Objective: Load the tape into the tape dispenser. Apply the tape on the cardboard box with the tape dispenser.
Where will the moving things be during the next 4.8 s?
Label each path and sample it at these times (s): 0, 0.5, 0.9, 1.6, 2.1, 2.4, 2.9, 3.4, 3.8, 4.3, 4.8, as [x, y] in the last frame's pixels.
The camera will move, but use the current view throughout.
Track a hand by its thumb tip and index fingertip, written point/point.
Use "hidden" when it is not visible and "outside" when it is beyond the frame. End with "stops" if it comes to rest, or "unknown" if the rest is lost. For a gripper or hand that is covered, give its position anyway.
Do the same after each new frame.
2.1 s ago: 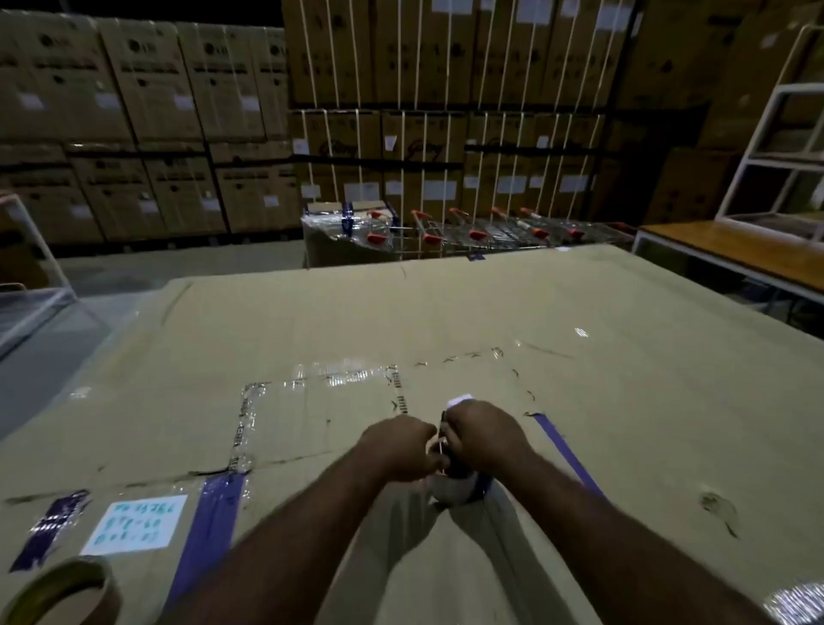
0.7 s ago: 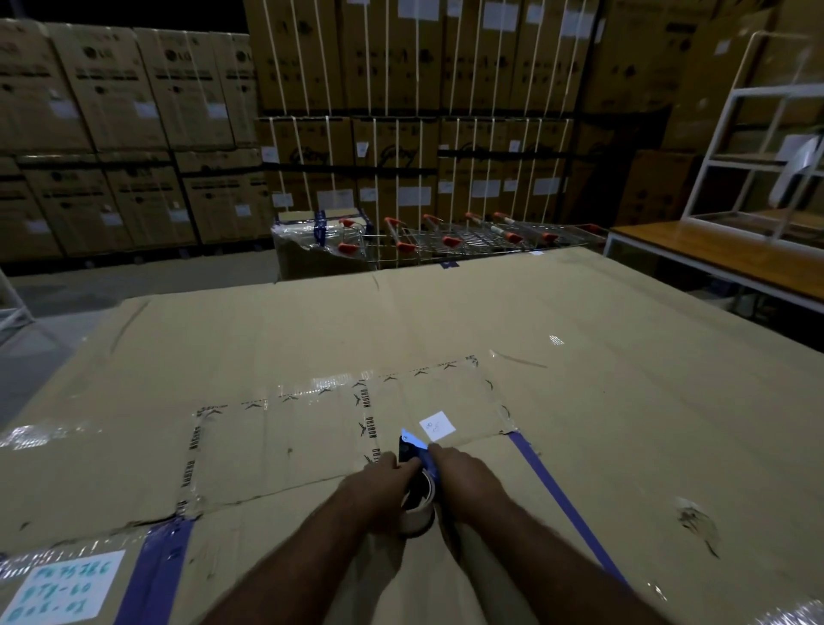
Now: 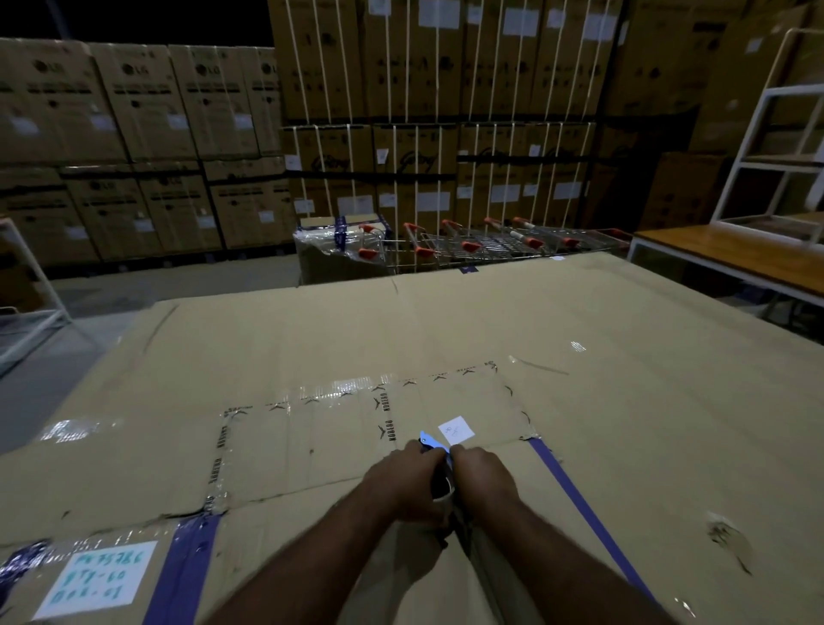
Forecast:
blue tape dispenser: [442, 472] [441, 484] [441, 480] [421, 488] stops
brown tape roll: outside outside outside outside outside outside [7, 572] [192, 452] [291, 434] [376, 465] [427, 475]
pale, nearly empty tape roll: [442, 487] [437, 484] [439, 483] [367, 445] [144, 544] [106, 583] stops
left hand: [440, 509]/[440, 462] [451, 512]/[432, 468] [441, 510]/[442, 467] [376, 473]/[350, 411] [38, 620]/[7, 583] outside outside [188, 483]/[198, 445] [265, 452]/[269, 442] [317, 453]/[316, 456] [370, 425]/[375, 425]
right hand: [458, 469]/[457, 458] [453, 473]/[456, 463] [457, 485]/[454, 463] [346, 412]/[354, 435] [160, 524]/[169, 537] [128, 563]/[131, 576] [71, 507]/[78, 552] [228, 416]/[218, 447] [318, 401]/[306, 422] [397, 443]/[390, 466] [444, 464]/[440, 475]

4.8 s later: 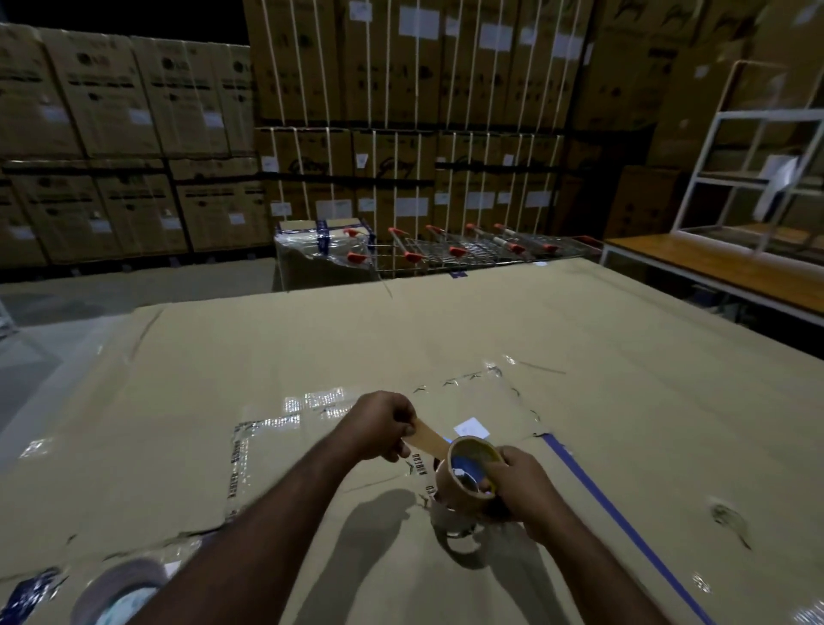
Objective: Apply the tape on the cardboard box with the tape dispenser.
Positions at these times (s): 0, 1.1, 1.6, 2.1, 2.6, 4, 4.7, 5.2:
blue tape dispenser: [461, 505] [461, 505] [461, 505] [461, 505] [461, 505] [517, 502] [520, 515] [461, 474]
brown tape roll: [469, 474] [464, 499] [503, 506] [505, 510] [495, 507] [520, 542] [540, 562] [474, 507]
left hand: [406, 429]/[411, 427] [405, 459]/[414, 457] [437, 477]/[450, 470] [444, 470]/[453, 468] [444, 471]/[453, 470] [462, 459]/[484, 468] [486, 490]/[495, 491] [423, 475]/[429, 475]
right hand: [481, 463]/[477, 474] [478, 491]/[480, 478] [510, 476]/[511, 448] [503, 492]/[507, 457] [466, 523]/[480, 481] [519, 501]/[514, 494] [541, 514]/[516, 503] [468, 483]/[461, 472]

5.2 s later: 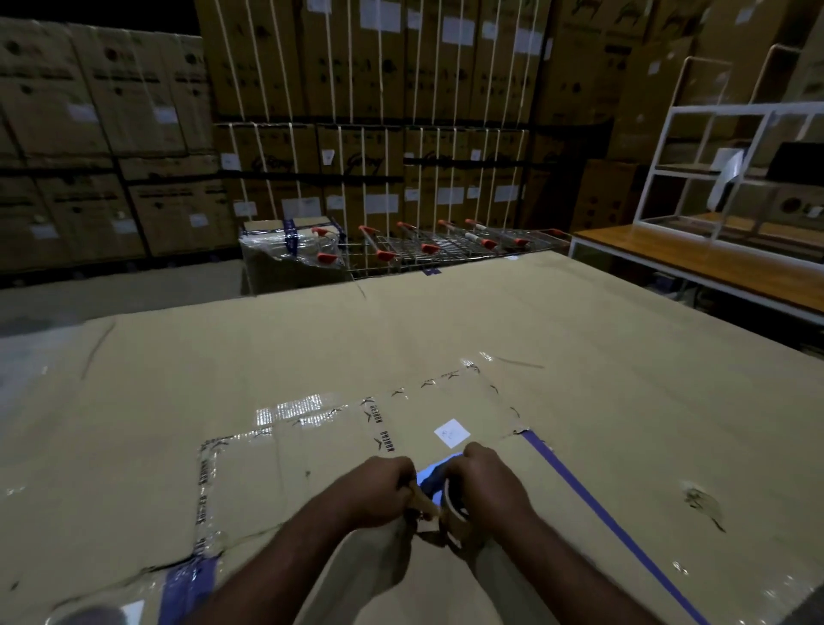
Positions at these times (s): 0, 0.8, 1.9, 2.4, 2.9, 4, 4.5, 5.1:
blue tape dispenser: [443, 485] [448, 490] [449, 502] stops
brown tape roll: [457, 515] [460, 512] [477, 505] [473, 498] [467, 483] [471, 490] [463, 502] [467, 498]
left hand: [403, 486]/[410, 486] [407, 460]/[412, 463] [401, 481]/[408, 483] [397, 472]/[405, 472] [402, 470]/[406, 470] [407, 472]/[412, 468] [404, 467]/[411, 464] [415, 471]/[418, 461]
right hand: [450, 491]/[443, 479] [465, 481]/[459, 476] [478, 483]/[484, 479] [472, 486]/[473, 470] [468, 466]/[471, 462] [488, 477]/[483, 461] [439, 509]/[436, 467] [443, 502]/[439, 467]

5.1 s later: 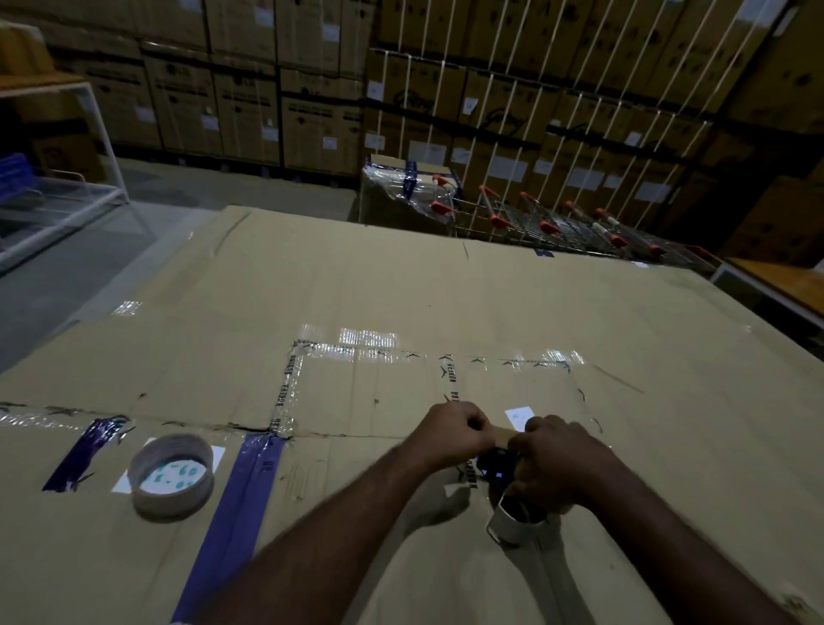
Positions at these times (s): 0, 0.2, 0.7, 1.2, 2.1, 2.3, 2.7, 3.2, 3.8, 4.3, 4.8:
brown tape roll: [530, 490] [534, 490] [530, 492] [528, 493] [522, 505] [518, 504] [517, 507] [513, 510] hidden hidden hidden
left hand: [485, 442]/[490, 433] [477, 447]/[484, 434] [475, 450]/[482, 446] [470, 451]/[480, 447] [474, 447]/[477, 448] [476, 449]/[477, 447] [486, 448]/[478, 444] [474, 445]/[476, 442] [471, 450]/[472, 446] stops
right hand: [505, 483]/[509, 447] [503, 481]/[509, 448] [505, 469]/[507, 447] [503, 475]/[508, 452] [495, 479]/[510, 454] [496, 481]/[510, 465] [496, 492]/[494, 469] [489, 497]/[503, 462] [488, 521]/[493, 452] [488, 512]/[491, 449] [487, 505]/[496, 450]

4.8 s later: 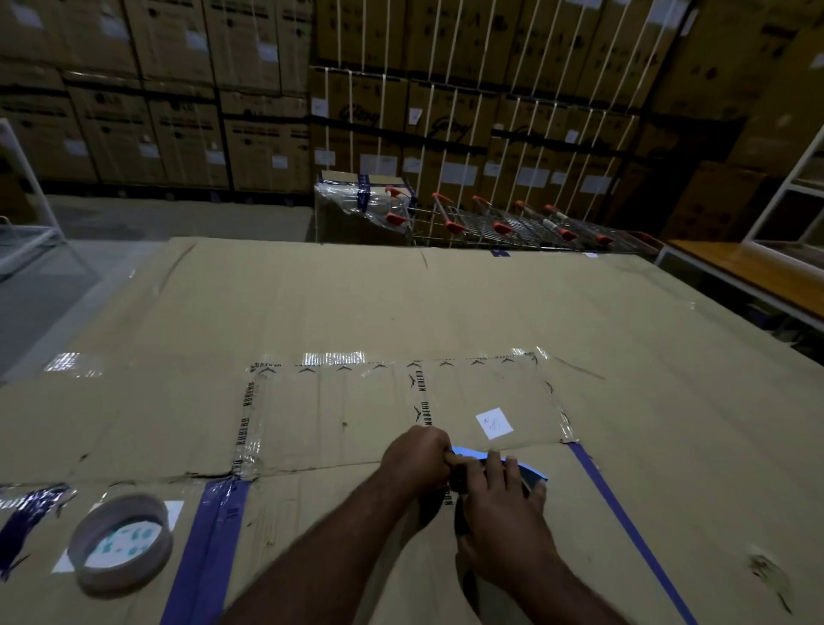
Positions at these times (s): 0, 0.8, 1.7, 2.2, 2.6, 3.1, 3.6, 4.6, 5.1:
blue tape dispenser: [487, 469] [487, 469] [477, 459] [481, 453] [481, 455] [485, 452] [491, 450] [498, 456] [511, 464]
brown tape roll: hidden [482, 500] [487, 506] [485, 501] [485, 506] [487, 503] [489, 500] [491, 495] [499, 496]
left hand: [443, 461]/[442, 463] [448, 454]/[439, 453] [447, 462]/[443, 457] [447, 452]/[444, 445] [452, 458]/[445, 446] [456, 462]/[444, 448] [457, 458]/[443, 445] [445, 470]/[440, 461] [447, 469]/[440, 459]
right hand: [465, 518]/[468, 459] [469, 504]/[459, 462] [487, 498]/[463, 465] [473, 488]/[465, 452] [475, 492]/[464, 453] [472, 499]/[468, 456] [474, 496]/[473, 470] [478, 475]/[470, 475] [494, 466]/[497, 460]

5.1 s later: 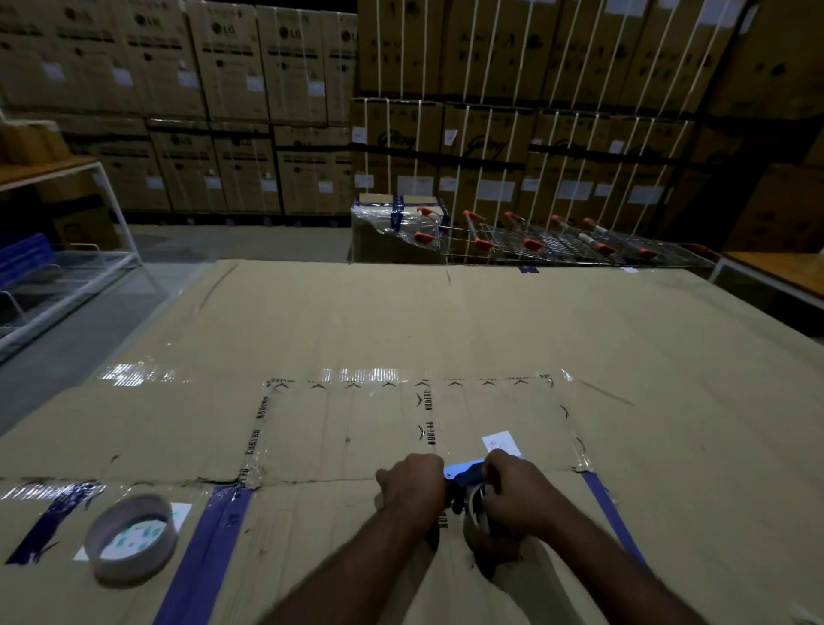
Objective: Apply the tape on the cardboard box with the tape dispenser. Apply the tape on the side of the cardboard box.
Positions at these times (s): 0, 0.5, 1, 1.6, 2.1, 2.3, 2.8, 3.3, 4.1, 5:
blue tape dispenser: [472, 487] [481, 492] [477, 492] [453, 494] [467, 498] [463, 515] [414, 597] outside outside outside
brown tape roll: [491, 522] [491, 521] [485, 523] [469, 529] [486, 534] [477, 556] outside outside hidden hidden
left hand: [441, 490]/[436, 480] [441, 489]/[434, 479] [427, 478]/[428, 474] [401, 469]/[410, 458] [406, 456]/[423, 460] [403, 457]/[420, 465] [388, 516]/[377, 474] [342, 593]/outside outside outside
right hand: [487, 490]/[491, 484] [497, 500]/[499, 461] [484, 498]/[502, 458] [467, 495]/[490, 479] [494, 508]/[497, 488] [479, 533]/[478, 501] outside outside outside outside

